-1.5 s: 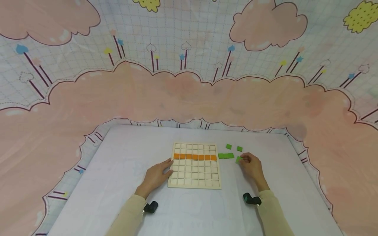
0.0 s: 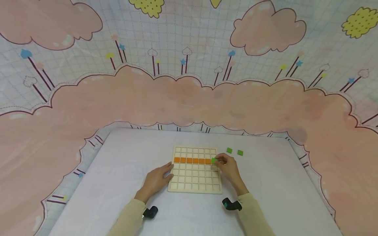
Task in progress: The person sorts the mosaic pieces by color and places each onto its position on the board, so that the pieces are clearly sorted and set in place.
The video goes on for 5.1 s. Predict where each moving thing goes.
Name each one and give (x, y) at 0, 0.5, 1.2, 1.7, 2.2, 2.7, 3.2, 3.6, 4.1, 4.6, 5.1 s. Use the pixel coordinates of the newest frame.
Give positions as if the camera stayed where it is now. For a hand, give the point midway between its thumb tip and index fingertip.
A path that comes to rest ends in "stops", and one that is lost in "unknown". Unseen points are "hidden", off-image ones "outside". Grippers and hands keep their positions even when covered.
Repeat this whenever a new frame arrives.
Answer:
green square mosaic tile: (214, 161) (202, 162) (189, 166) (180, 167) (176, 166) stops
right hand: (210, 160) (199, 162) (186, 165) (177, 166) (174, 165) (174, 164) (174, 164) (173, 164) (173, 165) (177, 163) (190, 161)

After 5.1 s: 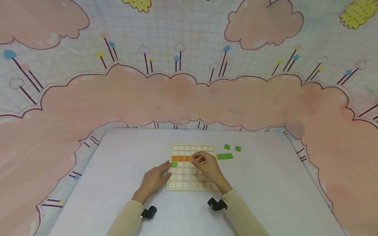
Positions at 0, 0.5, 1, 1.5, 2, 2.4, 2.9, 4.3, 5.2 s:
green square mosaic tile: (230, 156) (230, 156) (230, 156) (230, 156) (230, 156) (230, 156) (230, 156) (227, 157) (211, 158)
right hand: (188, 159) (202, 156) (214, 156) (225, 155) (229, 155) (228, 155) (228, 156) (225, 157) (210, 157)

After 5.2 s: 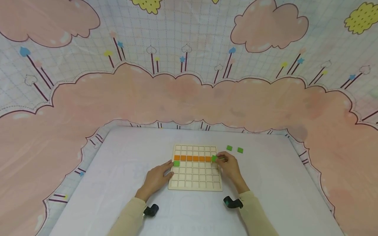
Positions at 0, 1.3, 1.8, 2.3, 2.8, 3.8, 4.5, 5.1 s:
green square mosaic tile: (214, 158) (192, 162) (185, 162) stops
right hand: (212, 157) (189, 160) (184, 161) (181, 162) (180, 163) (182, 162) (193, 159) (209, 153)

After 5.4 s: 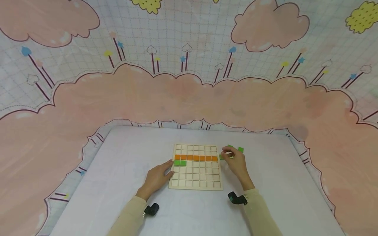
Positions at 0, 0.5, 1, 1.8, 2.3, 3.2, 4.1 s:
green square mosaic tile: (228, 157) (228, 157) (228, 157) (227, 157) (228, 158) (225, 159) (214, 158)
right hand: (218, 151) (227, 152) (228, 154) (225, 156) (227, 158) (224, 158) (211, 158)

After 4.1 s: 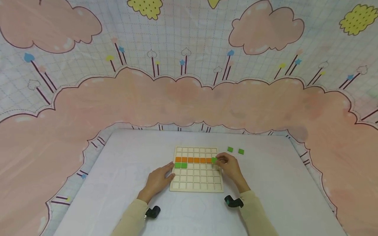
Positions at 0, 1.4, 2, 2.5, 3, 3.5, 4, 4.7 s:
green square mosaic tile: (214, 160) (192, 164) stops
right hand: (212, 160) (190, 163) (188, 164) (188, 165) (188, 164) (191, 162) (203, 162) (226, 157)

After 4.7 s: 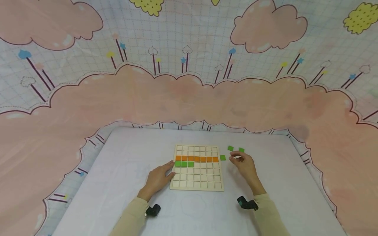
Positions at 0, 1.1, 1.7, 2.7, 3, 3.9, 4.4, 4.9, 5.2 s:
green square mosaic tile: (242, 150) (242, 150) (241, 150) (241, 152) (238, 153) (225, 156) (217, 158) (210, 161) (205, 162)
right hand: (226, 156) (240, 150) (239, 150) (239, 153) (236, 154) (224, 156) (215, 158) (208, 160) (203, 161)

